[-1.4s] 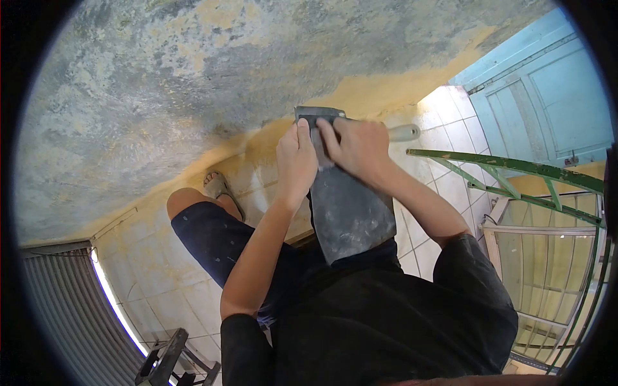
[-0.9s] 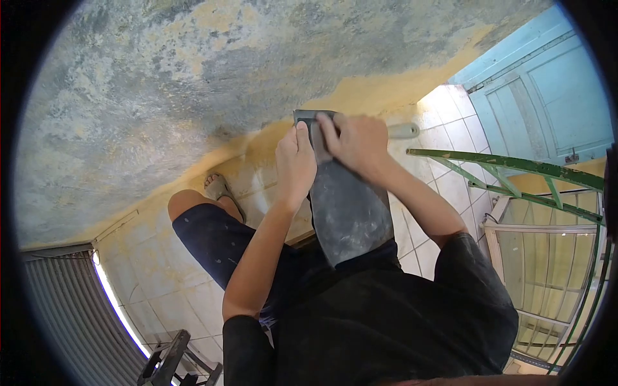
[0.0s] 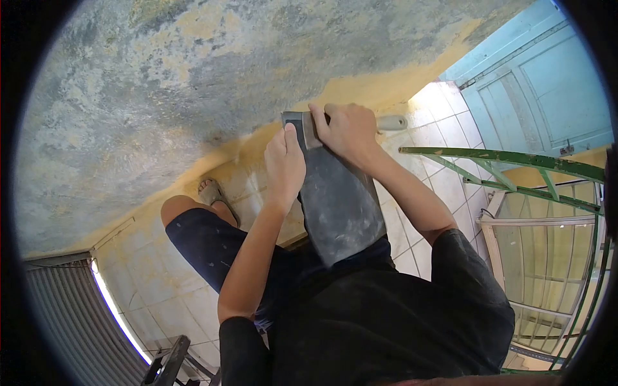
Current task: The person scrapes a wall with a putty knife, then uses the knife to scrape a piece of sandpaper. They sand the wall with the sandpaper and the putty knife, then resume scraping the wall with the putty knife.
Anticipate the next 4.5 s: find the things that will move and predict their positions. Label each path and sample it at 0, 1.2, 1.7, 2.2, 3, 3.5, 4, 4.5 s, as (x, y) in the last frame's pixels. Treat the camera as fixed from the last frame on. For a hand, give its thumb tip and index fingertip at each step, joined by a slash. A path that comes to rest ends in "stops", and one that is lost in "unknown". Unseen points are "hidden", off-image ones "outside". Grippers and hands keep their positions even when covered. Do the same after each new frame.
putty knife with pale handle: (354, 126) (354, 138) (357, 132) (357, 136) (354, 149) (355, 149) (355, 147) (361, 130)
left hand: (290, 126)/(296, 143) (293, 124)/(300, 142) (295, 126)/(301, 141) (291, 124)/(297, 145) (290, 125)/(307, 136) (291, 126)/(301, 141) stops
right hand: (312, 114)/(330, 127) (309, 129)/(330, 139) (315, 116)/(333, 129) (317, 119)/(337, 133) (325, 138)/(334, 127) (317, 134)/(340, 141) (318, 132)/(339, 139) (317, 126)/(338, 133)

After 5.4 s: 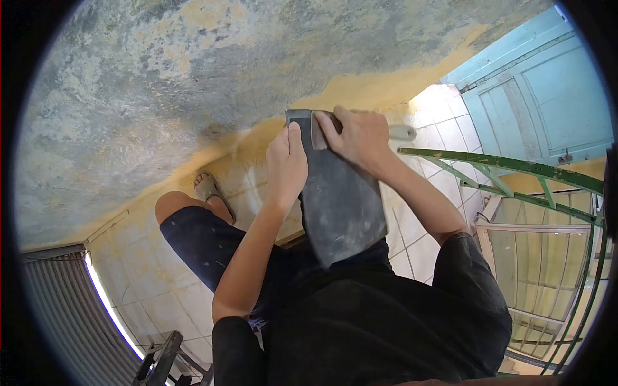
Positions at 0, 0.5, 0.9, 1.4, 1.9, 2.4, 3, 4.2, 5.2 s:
putty knife with pale handle: (362, 131) (361, 138) (362, 135) (368, 131) (360, 151) (359, 154) (359, 158) (399, 125) (337, 131)
dark gray sandpaper sheet: (341, 190) (343, 191) (342, 191) (346, 192) (344, 192) (341, 195) (342, 196) (302, 167) (235, 261)
left hand: (293, 124)/(299, 143) (293, 123)/(301, 141) (296, 125)/(300, 143) (297, 124)/(302, 142) (295, 122)/(301, 139) (294, 123)/(298, 139) (293, 125)/(297, 142) (229, 111)/(244, 114) (166, 249)/(177, 234)
right hand: (320, 122)/(341, 130) (317, 133)/(341, 138) (320, 126)/(343, 133) (322, 128)/(345, 135) (317, 138)/(341, 145) (316, 138)/(339, 145) (314, 143)/(338, 148) (396, 87)/(392, 107) (332, 117)/(329, 117)

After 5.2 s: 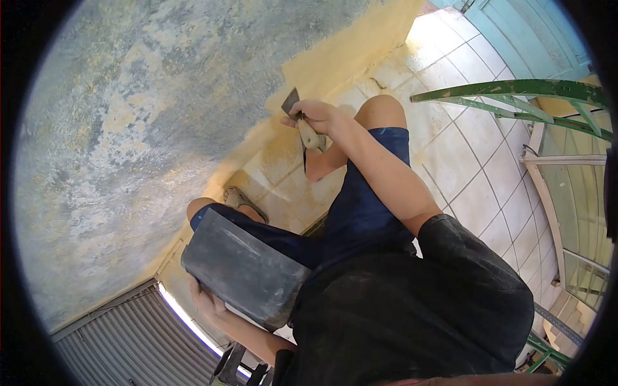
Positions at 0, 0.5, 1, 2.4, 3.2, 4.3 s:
putty knife with pale handle: (302, 121) (305, 122) (304, 120) (300, 119) (291, 119) (289, 111)
dark gray sandpaper sheet: (245, 268) (238, 272) (263, 237) (248, 229) (259, 240) (260, 232)
left hand: (187, 274)/(194, 260) (187, 276)/(190, 264) (188, 227)/(199, 219) (190, 219)/(192, 215) (200, 237)/(194, 230) (281, 89)/(277, 101)

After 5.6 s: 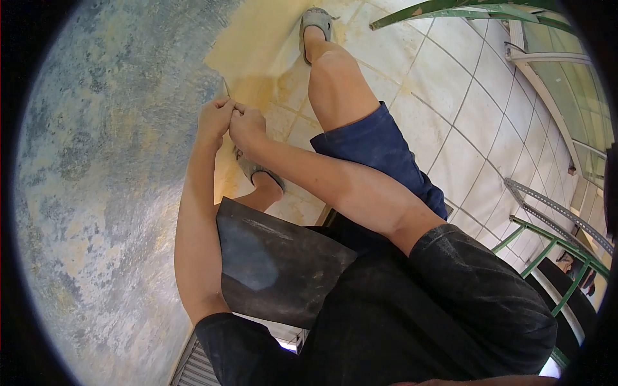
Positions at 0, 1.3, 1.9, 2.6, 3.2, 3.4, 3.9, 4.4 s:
left hand: (232, 100)/(237, 106) (231, 101)/(238, 104) (231, 99)/(239, 103) (204, 107)/(198, 113) (198, 113)/(189, 129) stops

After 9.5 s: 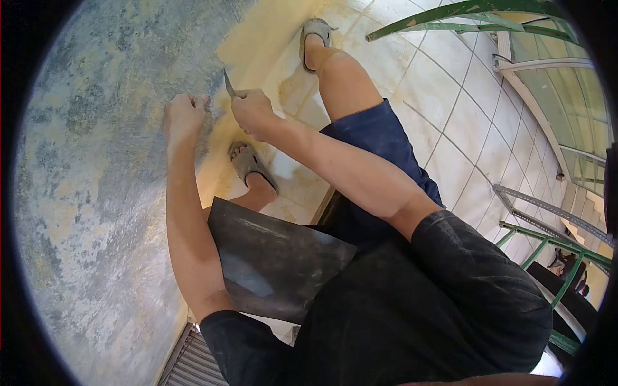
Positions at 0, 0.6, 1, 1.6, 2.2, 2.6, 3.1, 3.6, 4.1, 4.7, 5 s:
left hand: (205, 98)/(194, 114) (204, 97)/(193, 112) (204, 97)/(194, 113) (204, 97)/(193, 112) (204, 97)/(193, 111) (205, 98)/(195, 112) (205, 97)/(194, 113) (206, 100)/(196, 109) (225, 102)/(235, 110) (240, 81)/(243, 92) (232, 89)/(233, 98)
right hand: (238, 98)/(233, 94) (239, 95)/(235, 93) (238, 94)/(233, 96) (237, 95)/(231, 95) (238, 93)/(234, 101) (239, 93)/(232, 100) (236, 95)/(230, 97) (231, 102)/(227, 110) (225, 104)/(227, 113) (242, 109)/(243, 108) (249, 98)/(251, 70)

